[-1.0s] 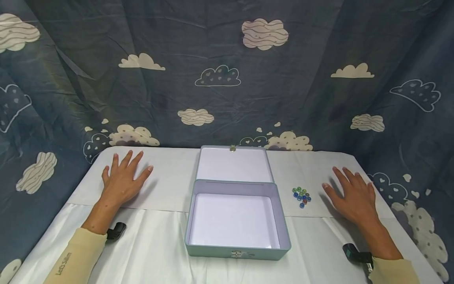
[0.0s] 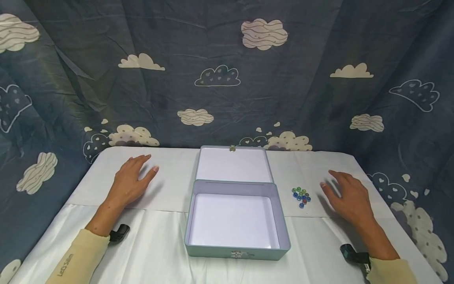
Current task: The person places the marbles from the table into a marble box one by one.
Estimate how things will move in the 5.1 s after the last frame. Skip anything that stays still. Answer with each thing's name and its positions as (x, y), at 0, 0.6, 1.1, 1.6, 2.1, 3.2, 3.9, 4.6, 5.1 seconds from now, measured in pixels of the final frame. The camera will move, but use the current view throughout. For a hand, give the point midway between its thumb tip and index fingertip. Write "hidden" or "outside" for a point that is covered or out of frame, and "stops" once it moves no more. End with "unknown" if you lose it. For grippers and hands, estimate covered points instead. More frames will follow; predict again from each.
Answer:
blue glass marble: (309, 199) (309, 199) (309, 199) (309, 199) (309, 199) (308, 199) (308, 198) (305, 195) (294, 197)
left hand: (161, 162) (169, 163) (179, 167) (189, 173) (199, 181) (203, 195) stops
right hand: (331, 177) (326, 180) (319, 185) (317, 190) (315, 196) (313, 199) (314, 199) (311, 196) (301, 197)

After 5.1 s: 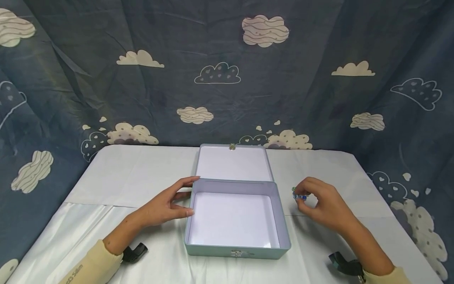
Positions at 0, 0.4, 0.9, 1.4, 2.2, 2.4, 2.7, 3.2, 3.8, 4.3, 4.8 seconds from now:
blue glass marble: (296, 197) (287, 202) (280, 206) (201, 204) stops
right hand: (302, 197) (291, 203) (286, 207) (286, 207) (296, 198) (300, 196) (306, 192) (315, 192) (314, 195) (313, 195) (307, 192)

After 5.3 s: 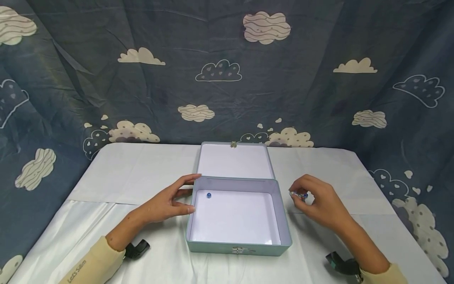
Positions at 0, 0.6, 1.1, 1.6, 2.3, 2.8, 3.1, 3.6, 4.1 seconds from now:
gray-amber glass marble: (292, 193) (283, 200) (280, 201) (234, 206) stops
right hand: (297, 194) (287, 201) (287, 203) (287, 202) (300, 192) (310, 191) (313, 193) stops

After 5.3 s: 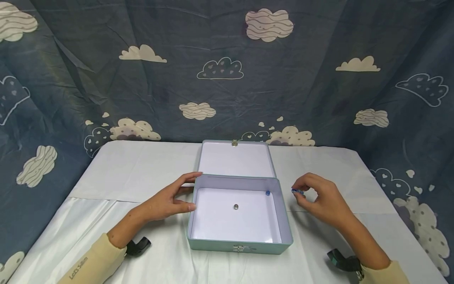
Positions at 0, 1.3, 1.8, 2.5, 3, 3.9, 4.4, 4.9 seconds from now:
dark blue glass marble: (294, 192) (233, 191) stops
blue glass marble: (304, 201) (304, 201) (304, 201) (303, 201) (302, 200) (303, 200) (303, 199) (296, 194)
right hand: (299, 191) (289, 197) (295, 194) (305, 193) (307, 197) (310, 199) (310, 198) (302, 194)

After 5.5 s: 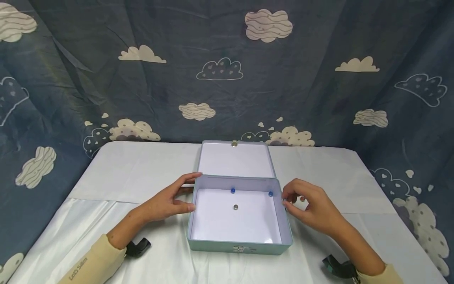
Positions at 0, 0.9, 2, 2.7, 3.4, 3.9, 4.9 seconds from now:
blue glass marble: (284, 200) (241, 208) stops
red glass marble: (302, 199) (302, 199) hidden (302, 200) (284, 198) (281, 198) (227, 199)
right hand: (289, 200) (290, 198) (305, 194) (307, 200) (289, 198) (287, 200) (290, 197)

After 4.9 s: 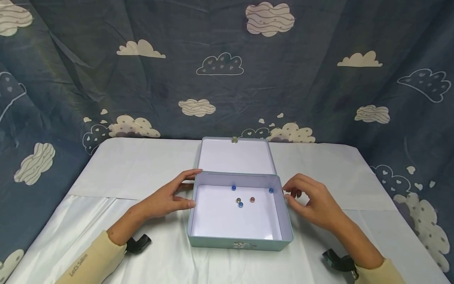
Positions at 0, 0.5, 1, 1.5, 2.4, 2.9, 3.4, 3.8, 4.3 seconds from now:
light blue glass marble: hidden hidden hidden (301, 192) (298, 191) (294, 188) (287, 189) (283, 191) (267, 203)
right hand: (291, 194) (299, 188) (305, 189) (307, 193) (303, 190) (298, 189) (293, 190) (289, 192) (289, 192)

